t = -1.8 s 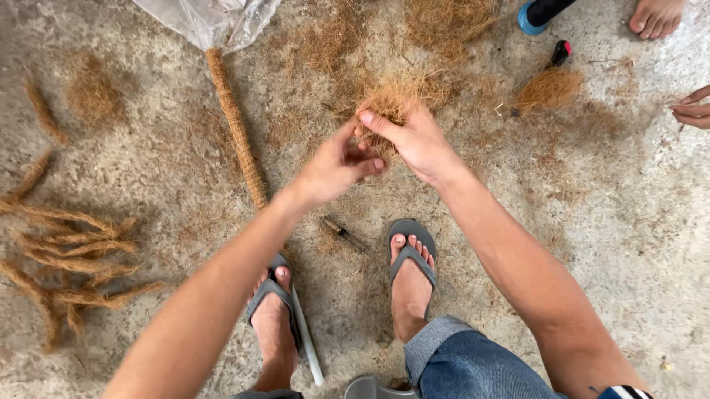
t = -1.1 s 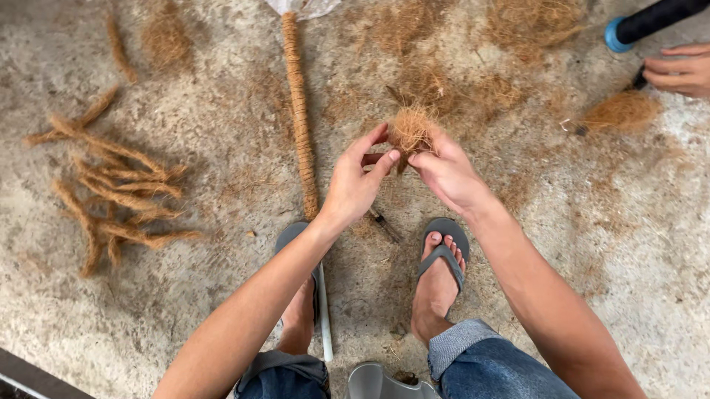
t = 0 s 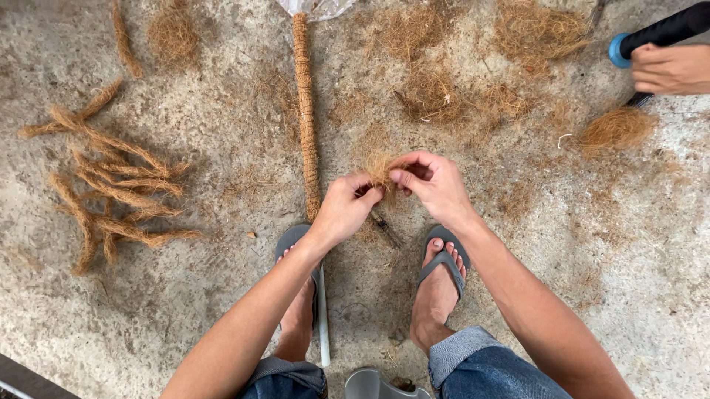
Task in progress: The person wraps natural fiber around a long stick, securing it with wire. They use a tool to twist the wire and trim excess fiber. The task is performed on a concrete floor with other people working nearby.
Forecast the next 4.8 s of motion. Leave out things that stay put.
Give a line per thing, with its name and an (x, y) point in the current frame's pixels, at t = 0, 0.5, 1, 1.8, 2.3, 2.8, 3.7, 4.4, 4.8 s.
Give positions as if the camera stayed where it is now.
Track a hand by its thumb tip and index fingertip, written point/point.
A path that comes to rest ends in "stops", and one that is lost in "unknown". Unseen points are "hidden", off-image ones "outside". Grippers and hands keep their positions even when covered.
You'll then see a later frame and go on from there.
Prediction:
left hand: (378, 189)/(378, 191) (383, 179)/(384, 193) (385, 192)/(390, 189) (382, 178)/(383, 183) (389, 180)/(380, 169) (376, 179)/(378, 181) (380, 179)/(376, 175) (380, 183)/(373, 184) (380, 187)/(375, 192)
right hand: (393, 174)/(391, 165) (396, 165)/(401, 143) (397, 189)/(386, 163) (396, 177)/(398, 168) (397, 172)/(399, 157) (393, 182)/(395, 165) (391, 181)/(397, 168) (392, 182)/(396, 183) (409, 192)/(395, 152)

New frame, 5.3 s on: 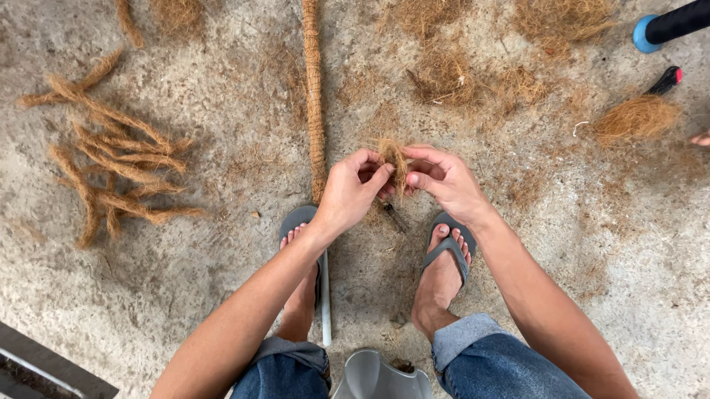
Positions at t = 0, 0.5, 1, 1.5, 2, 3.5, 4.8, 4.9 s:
fiber-wrapped long stick: (317, 157) (318, 159) (323, 158) (338, 161) (345, 168) (374, 150) (390, 139) (392, 136)
small coconut fiber tuft: (392, 162) (381, 191) (370, 210) (377, 207) (372, 211) (380, 203) stops
left hand: (392, 167)/(390, 169) (330, 196)/(306, 190) (332, 194)/(310, 192) (353, 178)/(342, 185) (368, 183)/(347, 195) (378, 181)/(379, 177) stops
right hand: (412, 174)/(404, 155) (388, 190)/(388, 180) (374, 209)/(374, 202) (382, 215)/(388, 205) (365, 216)/(380, 203) (390, 186)/(390, 176) (385, 190)/(397, 158) (391, 185)/(402, 141)

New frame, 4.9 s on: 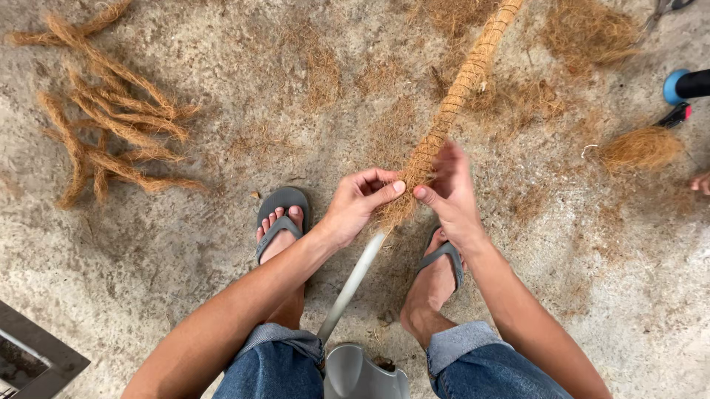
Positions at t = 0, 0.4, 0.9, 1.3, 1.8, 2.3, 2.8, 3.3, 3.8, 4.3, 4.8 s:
fiber-wrapped long stick: (430, 142) (440, 141) (422, 142) (389, 141) (383, 146) (375, 147) (396, 123) (388, 139) (396, 118) (387, 130) (374, 144)
coarse coconut fiber clump: (468, 86) (468, 86) (468, 86) (468, 86) (468, 86) (468, 86) (468, 86) (468, 86) (489, 90) (472, 160) (449, 165)
left hand: (398, 189)/(403, 182) (397, 186)/(408, 184) (390, 175)/(389, 157) (373, 169)/(387, 160) (364, 169)/(380, 168) (357, 170)/(380, 166) (372, 175)/(385, 178) (367, 175)/(387, 175) (371, 167)/(391, 169) (371, 167)/(388, 166) (364, 161)/(382, 159)
right hand: (415, 191)/(430, 149) (416, 189)/(402, 178) (400, 174)/(397, 170) (387, 168)/(391, 157) (396, 187)/(394, 182) (411, 180)/(406, 175) (423, 186)/(423, 170) (529, 55)/(528, 58) (502, 113)/(512, 79) (458, 170)/(456, 163) (459, 164)/(445, 161)

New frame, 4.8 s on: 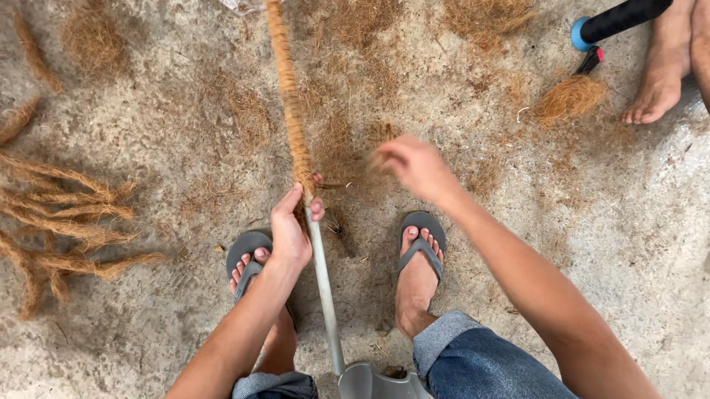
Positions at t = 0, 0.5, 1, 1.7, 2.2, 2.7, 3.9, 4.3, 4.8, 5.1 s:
fiber-wrapped long stick: (301, 166) (291, 158) (309, 159) (308, 158) (305, 152) (292, 155) (288, 166) (296, 182) (283, 163) (270, 156)
coarse coconut fiber clump: (379, 164) (434, 114) (395, 128) (356, 164) (555, 69) (463, 122) hidden (444, 144) stops
left hand: (295, 185)/(313, 178) (287, 177)/(300, 176) (301, 177)/(318, 171) (301, 175)/(317, 172) (296, 171)/(314, 162) (288, 174)/(307, 164) (288, 193)/(304, 182) (297, 205)/(307, 199) (294, 212)/(307, 202) (283, 208)/(296, 199)
right hand: (386, 162)/(372, 163) (456, 124)/(460, 114) (410, 133)/(411, 119) (371, 167)/(371, 162) (539, 70)/(561, 38) (458, 132)/(459, 107) (413, 168)/(410, 162) (313, 230)/(315, 197) (466, 101)/(463, 90) (524, 53)/(527, 15)

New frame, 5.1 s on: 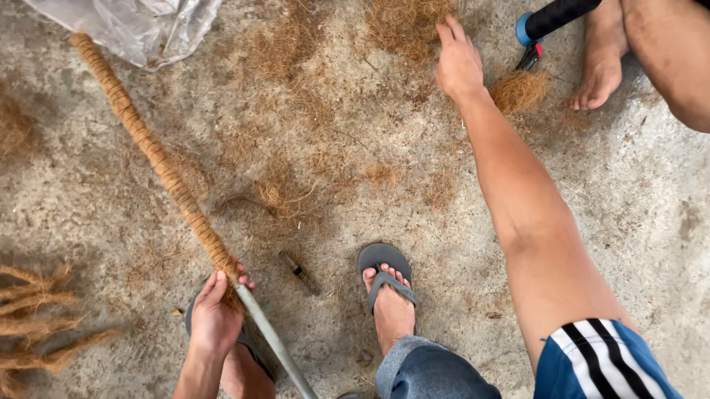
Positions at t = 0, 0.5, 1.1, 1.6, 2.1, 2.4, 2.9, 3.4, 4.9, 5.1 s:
fiber-wrapped long stick: (197, 222) (189, 209) (188, 226) (202, 233) (206, 238) (202, 235) (189, 236) (199, 232) (225, 213) (230, 212)
large coconut fiber clump: (408, 24) (403, 27) (415, 110) (266, 287) (232, 263) (227, 258) (234, 263) (238, 284) (241, 275) (242, 270)
left hand: (220, 273)/(235, 259) (214, 266)/(230, 253) (216, 276)/(233, 259) (215, 261)/(227, 245) (218, 265)/(227, 246) (207, 272)/(229, 251) (216, 271)/(217, 242) (221, 274)/(227, 244) (198, 269)/(209, 228) (186, 271)/(186, 250)
right hand: (445, 65)/(440, 27) (440, 35)/(433, 28) (450, 103)/(435, 90) (292, 282)/(286, 262) (229, 293)/(245, 275) (234, 285)/(240, 273) (243, 262)/(241, 233) (255, 278)/(254, 267) (250, 264)/(254, 241) (252, 260)/(258, 236)

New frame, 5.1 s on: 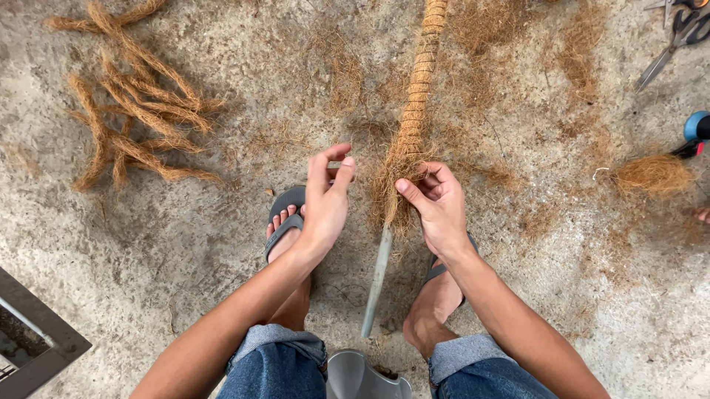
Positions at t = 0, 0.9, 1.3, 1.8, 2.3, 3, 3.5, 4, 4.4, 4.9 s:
fiber-wrapped long stick: (409, 135) (384, 131) (386, 134) (383, 138) (384, 141) (386, 140) (394, 146) (386, 151) (385, 153) (367, 147)
large coconut fiber clump: (396, 186) (398, 177) (395, 178) (378, 194) (379, 196) (373, 203) (372, 213) (368, 211) (368, 213) (367, 201)
left hand: (352, 161)/(351, 147) (387, 177)/(387, 167) (385, 177)/(385, 175) (371, 173)/(386, 168) (373, 172)/(385, 171) (370, 171)/(388, 175) (374, 179)/(390, 186) (367, 175)/(385, 190) (367, 175)/(385, 188) (354, 167)/(380, 169)
right hand: (401, 184)/(414, 168) (393, 187)/(404, 177) (386, 192)/(399, 180) (374, 207)/(380, 182) (395, 184)/(403, 150) (419, 186)/(437, 159) (417, 174)/(419, 165) (411, 186)/(416, 155) (395, 197)/(394, 180) (370, 208)/(380, 200)

